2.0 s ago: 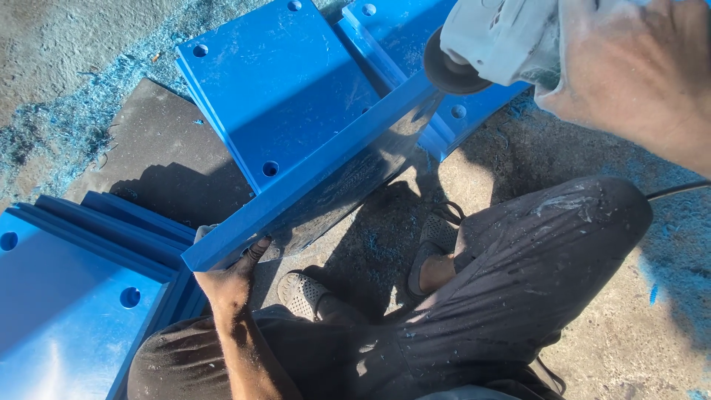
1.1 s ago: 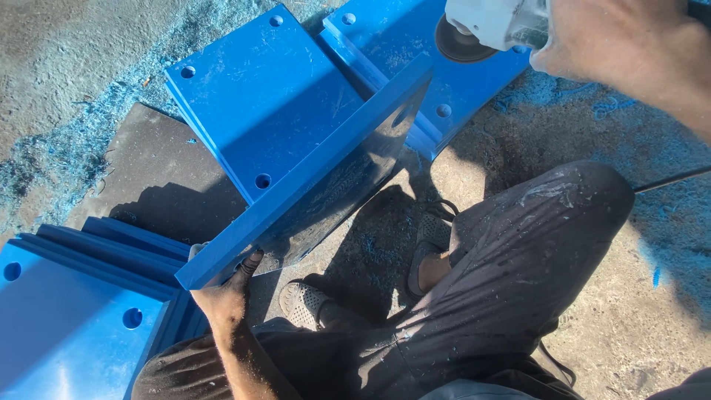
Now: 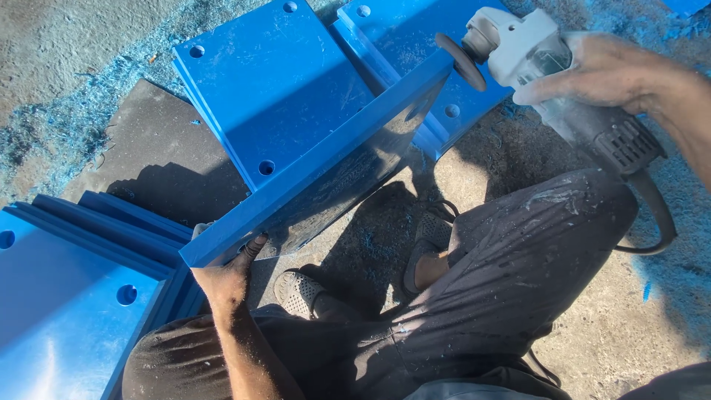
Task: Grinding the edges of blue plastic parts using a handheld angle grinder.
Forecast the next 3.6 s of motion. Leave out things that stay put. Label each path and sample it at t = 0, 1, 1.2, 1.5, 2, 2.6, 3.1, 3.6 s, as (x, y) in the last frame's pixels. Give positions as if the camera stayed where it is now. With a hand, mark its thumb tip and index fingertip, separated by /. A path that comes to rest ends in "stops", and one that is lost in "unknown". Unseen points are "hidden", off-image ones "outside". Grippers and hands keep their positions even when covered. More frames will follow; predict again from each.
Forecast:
grey corded angle grinder: (561, 89) (549, 100) (529, 112) (535, 98) (526, 82) (533, 96) hidden hidden
blue plastic plate with corner holes: (331, 167) (326, 171) (316, 174) (318, 172) (316, 174) (325, 176) (338, 173) (358, 153)
left hand: (267, 237)/(231, 227) (260, 242)/(221, 231) (255, 242)/(220, 232) (254, 243)/(215, 232) (256, 244)/(218, 233) (265, 237)/(229, 228) (265, 241)/(224, 229) (287, 210)/(248, 197)
right hand: (529, 107)/(556, 62) (518, 118)/(534, 84) (502, 123)/(521, 83) (507, 112)/(526, 72) (502, 97)/(516, 55) (505, 102)/(519, 80) unknown

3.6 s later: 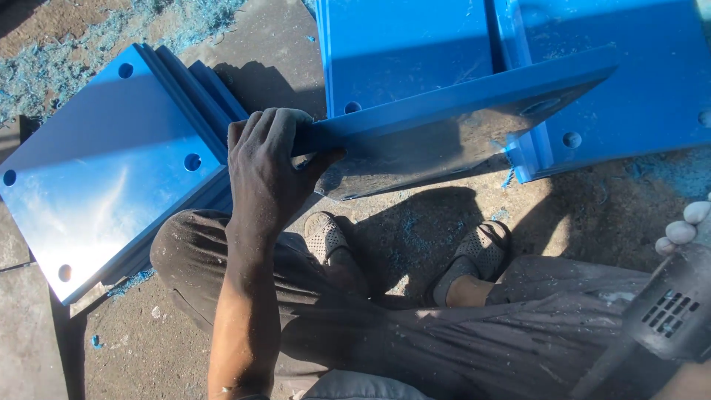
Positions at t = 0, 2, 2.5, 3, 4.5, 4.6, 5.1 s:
blue plastic plate with corner holes: (444, 131) (355, 116) (368, 129) (396, 125) (444, 155) (436, 147) (430, 132)
left hand: (344, 156)/(313, 126) (277, 165)/(249, 149) (269, 171)/(242, 162) (309, 163)/(248, 134) (445, 127)/(382, 122) (440, 102)/(382, 101) (227, 79)/(241, 87)

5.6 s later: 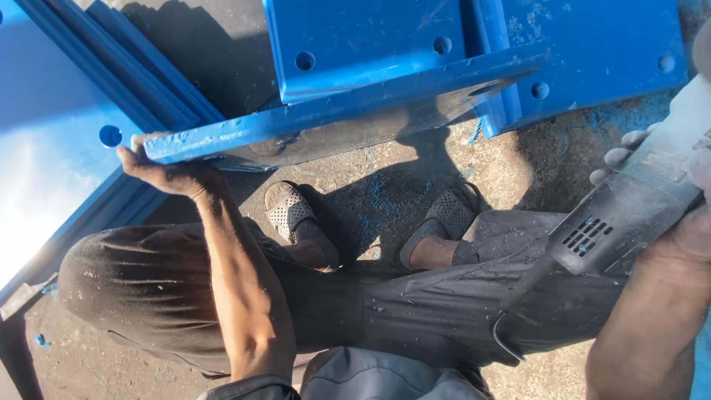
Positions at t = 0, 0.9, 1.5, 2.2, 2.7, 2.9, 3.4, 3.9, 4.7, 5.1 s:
grey corded angle grinder: (661, 167) (311, 111) (204, 134) (181, 138) (159, 141) (167, 143) (199, 135) (366, 109) (212, 140) (207, 136)
blue plastic plate with corner holes: (350, 117) (275, 142) (273, 154) (268, 157) (259, 154) (261, 156) (271, 154) (287, 140) (276, 152) (281, 153)
left hand: (120, 157)/(155, 150) (144, 166)/(181, 163) (150, 162)/(189, 165) (144, 165)/(184, 162) (143, 162)/(185, 161) (144, 162)/(184, 160) (149, 160)/(186, 164) (148, 159)/(184, 163) (151, 158)/(183, 163) (157, 159)/(187, 163)
right hand: (695, 157)/(654, 149) (333, 150)/(304, 89) (239, 166)/(185, 119) (211, 159)/(149, 118) (200, 158)/(128, 117) (211, 160)/(138, 115) (237, 151)/(186, 111) (360, 144)/(336, 95) (246, 160)/(208, 118) (244, 155)/(209, 116)

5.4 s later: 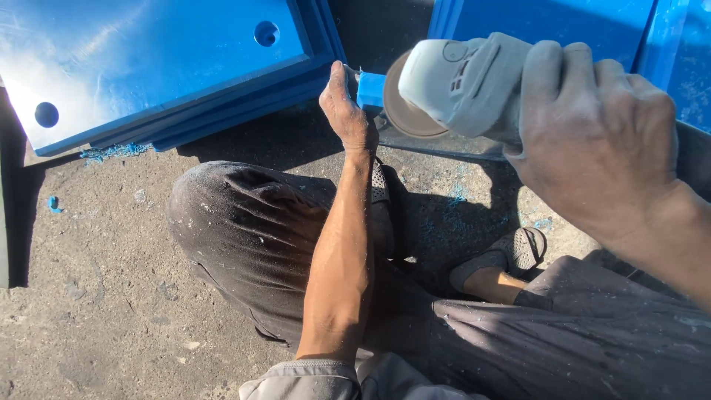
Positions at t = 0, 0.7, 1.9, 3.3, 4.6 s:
grey corded angle grinder: (505, 94) outside outside outside outside
blue plastic plate with corner holes: (478, 131) (499, 123) (501, 122) (507, 117) (502, 129)
left hand: (336, 64)/(357, 86) (354, 72)/(341, 55) (345, 66)/(356, 61) (335, 66)/(341, 51) (335, 64)/(339, 55)
right hand: (515, 129)/(559, 69) (647, 177)/outside outside outside outside

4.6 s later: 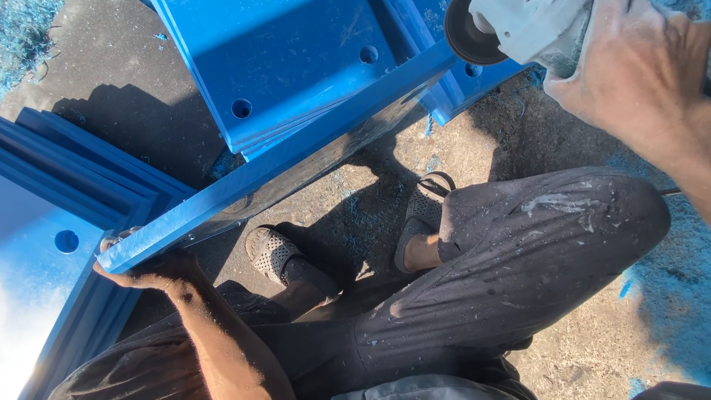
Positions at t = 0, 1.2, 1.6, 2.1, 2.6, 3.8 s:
grey corded angle grinder: (567, 33) (219, 160) (137, 209) (247, 152) (359, 94) hidden
blue plastic plate with corner holes: (300, 153) (245, 184) (227, 201) (251, 179) (258, 173) (281, 170)
left hand: (106, 258)/(111, 244) (102, 248)/(134, 248) (111, 247)/(138, 248) (97, 257)/(127, 243) (105, 254)/(131, 237) (117, 260)/(130, 235)
right hand: (564, 79)/(615, 12) (264, 178)/(213, 144) (165, 203)/(127, 188) unknown

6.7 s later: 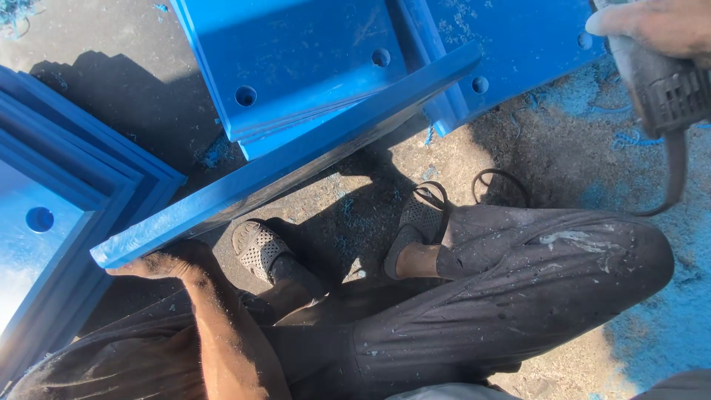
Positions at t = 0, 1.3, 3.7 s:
grey corded angle grinder: (655, 56) (603, 137) hidden
blue plastic plate with corner holes: (300, 158) (296, 143) (305, 87)
left hand: (120, 256)/(109, 248) (116, 240)/(49, 252) (296, 134)/(296, 145)
right hand: (653, 37)/(663, 34) (568, 149)/(595, 109) unknown

